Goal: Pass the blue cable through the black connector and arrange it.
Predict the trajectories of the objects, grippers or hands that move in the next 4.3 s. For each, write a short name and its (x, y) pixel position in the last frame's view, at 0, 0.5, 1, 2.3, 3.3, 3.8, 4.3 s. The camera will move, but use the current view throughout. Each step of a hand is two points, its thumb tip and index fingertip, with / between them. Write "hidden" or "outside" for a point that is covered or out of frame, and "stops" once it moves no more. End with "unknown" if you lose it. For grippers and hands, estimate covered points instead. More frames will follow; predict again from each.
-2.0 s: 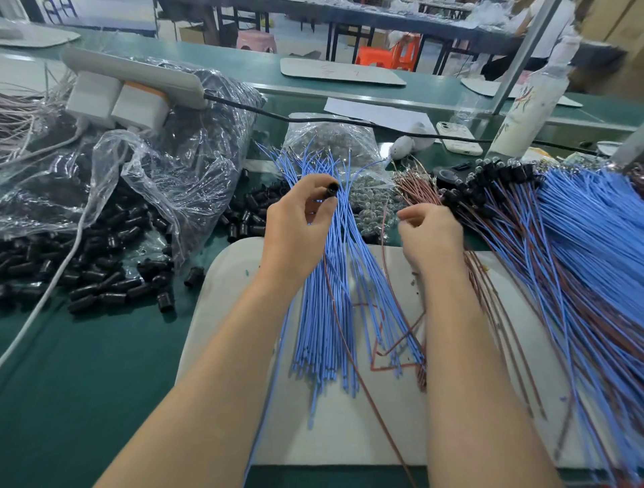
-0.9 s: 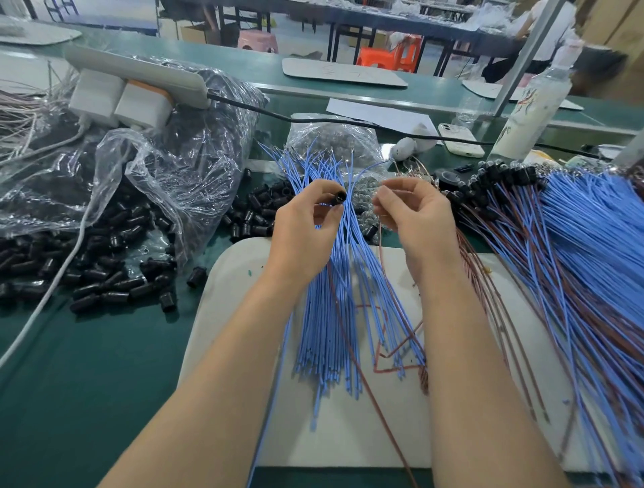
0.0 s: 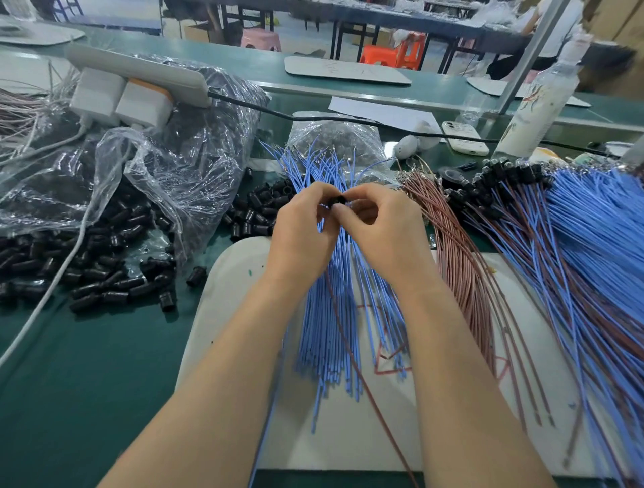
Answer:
black connector with blue and brown cables: (336, 202) (335, 203) (331, 207) (348, 212) stops
tiny clear bulb: (344, 203) (348, 203) (351, 203) (358, 208) (357, 213) hidden hidden
left hand: (332, 212)/(344, 198) (329, 210)/(332, 210) (330, 207)/(328, 214) (344, 218)/(353, 210) (344, 218)/(350, 213) (348, 221)/(352, 220) (355, 218)/(351, 224)
right hand: (339, 204)/(339, 195) (328, 204)/(337, 202) (357, 197)/(347, 189) (362, 209)/(357, 203) (360, 209)/(353, 205) (352, 210)/(349, 213) (352, 203)/(353, 213)

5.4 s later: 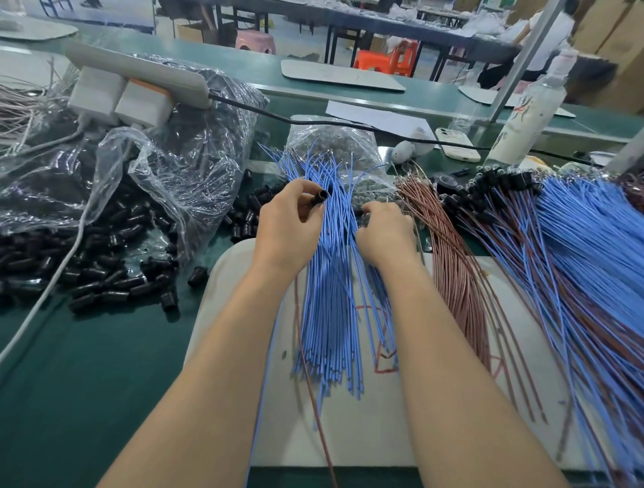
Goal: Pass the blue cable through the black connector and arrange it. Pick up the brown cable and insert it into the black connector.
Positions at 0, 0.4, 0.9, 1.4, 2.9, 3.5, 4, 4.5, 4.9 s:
tiny clear bulb: hidden hidden hidden hidden hidden hidden hidden (356, 196) (341, 197)
left hand: (321, 201)/(323, 192) (322, 203)/(327, 193) (324, 210)/(332, 199) (334, 210)/(339, 198) (333, 202)/(340, 189) (331, 201)/(338, 189) (329, 202)/(337, 191) (328, 206)/(338, 195) (328, 209)/(338, 196)
right hand: (367, 227)/(366, 202) (372, 214)/(373, 208) (369, 210)/(371, 193) (359, 203)/(354, 189) (362, 216)/(359, 207) (371, 216)/(363, 206) (360, 204)/(359, 206) (365, 196)/(356, 187) (349, 196)/(345, 188)

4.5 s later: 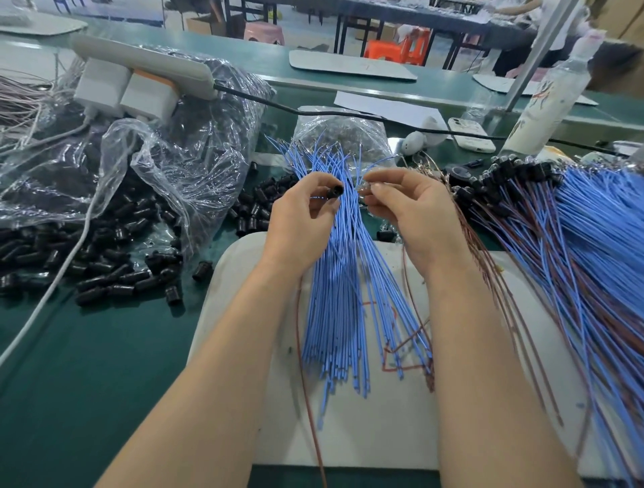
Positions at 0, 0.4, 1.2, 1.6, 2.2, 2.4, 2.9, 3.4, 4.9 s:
black connector with blue and brown cables: (336, 190) (338, 193) (351, 205) (345, 205) (350, 211) (352, 206) (341, 212) (330, 192) (350, 204)
tiny clear bulb: (364, 188) (349, 189) (360, 203) (353, 203) hidden hidden hidden (357, 194) (358, 202)
left hand: (335, 199)/(345, 187) (335, 202)/(345, 188) (351, 209)/(353, 203) (344, 209)/(346, 205) (348, 210)/(347, 214) (352, 208)/(350, 213) (345, 213)/(343, 219) (326, 200)/(337, 188) (349, 207)/(350, 209)
right hand: (373, 188)/(364, 179) (357, 189)/(352, 180) (363, 198)/(360, 194) (356, 194)/(353, 194) (355, 197)/(352, 200) (358, 193)/(354, 196) (404, 174)/(398, 179) (358, 190)/(360, 189) (361, 194)/(360, 192)

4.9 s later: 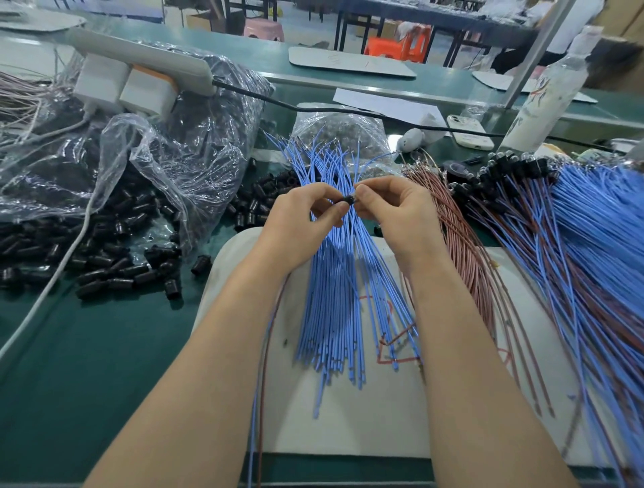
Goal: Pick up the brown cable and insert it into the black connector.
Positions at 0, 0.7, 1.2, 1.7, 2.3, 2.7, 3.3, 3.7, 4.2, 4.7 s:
black connector with blue and brown cables: (347, 199) (346, 206) (349, 202) (356, 198) (355, 198) (350, 194) (360, 201) (365, 201) (361, 205) (339, 184)
left hand: (346, 202)/(347, 204) (346, 206)/(344, 212) (344, 202)/(344, 206) (353, 202)/(355, 208) (352, 201)/(354, 210) (345, 197)/(345, 210) (359, 203)/(358, 213) (362, 203)/(359, 215) (358, 210)/(351, 223) (335, 195)/(341, 182)
right hand: (358, 189)/(357, 187) (351, 197)/(350, 198) (351, 197)/(348, 195) (359, 188)/(350, 195) (360, 184)/(352, 191) (361, 176)/(351, 189) (361, 177)/(354, 199) (363, 178)/(359, 201) (366, 178)/(361, 201) (363, 184)/(366, 176)

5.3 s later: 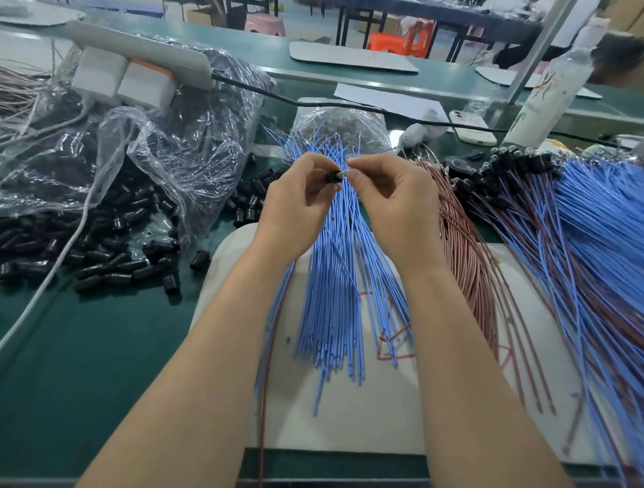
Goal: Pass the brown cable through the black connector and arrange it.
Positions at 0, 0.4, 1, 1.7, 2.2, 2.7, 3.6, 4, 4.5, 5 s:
black connector with blue and brown cables: (334, 176) (341, 180) (348, 190) (344, 192) (379, 56) (587, 57) hidden hidden hidden hidden
tiny clear bulb: (343, 174) (349, 177) (356, 188) (372, 119) (389, 45) (582, 47) hidden hidden hidden hidden
left hand: (329, 188)/(339, 174) (335, 190)/(346, 178) (347, 195)/(348, 198) (342, 197)/(341, 197) (384, 62)/(381, 65) (610, 91)/(581, 104) (366, 146)/(378, 136) (218, 113)/(224, 101) (259, 134)/(264, 125) (323, 177)/(326, 179)
right hand: (353, 171)/(348, 163) (354, 174)/(348, 169) (360, 177)/(359, 183) (351, 180)/(343, 192) (389, 129)/(329, 141) outside/(641, 196) (359, 170)/(360, 160) (269, 182)/(266, 169) (286, 148)/(294, 151) (344, 188)/(334, 186)

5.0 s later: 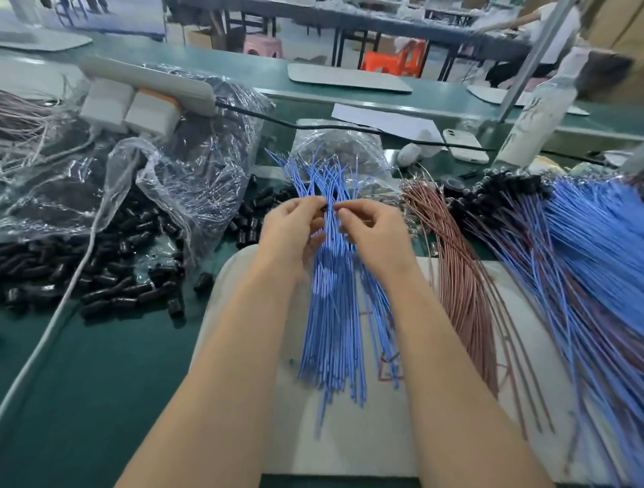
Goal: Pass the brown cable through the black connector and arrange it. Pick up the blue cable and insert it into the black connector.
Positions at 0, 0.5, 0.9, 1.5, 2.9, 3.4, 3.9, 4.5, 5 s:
black connector: hidden hidden (332, 204) (351, 216) (346, 213) (330, 205) (316, 196) (331, 190) (317, 186)
blue cable: hidden hidden (390, 256) (494, 189) (489, 186) (324, 300) (317, 329) (331, 331) (326, 334)
left hand: (321, 200)/(325, 203) (300, 195)/(300, 196) (332, 204)/(333, 202) (347, 210)/(348, 210) (348, 218)/(344, 209) (316, 190)/(328, 202) (316, 204)/(326, 200) (334, 198)/(334, 197) (322, 191)/(323, 196)
right hand: (342, 211)/(332, 208) (339, 242)/(344, 257) (368, 195)/(351, 182) (415, 184)/(413, 183) (407, 180)/(400, 183) (312, 212)/(308, 189) (329, 211)/(327, 225) (329, 214)/(327, 225) (320, 226)/(320, 232)

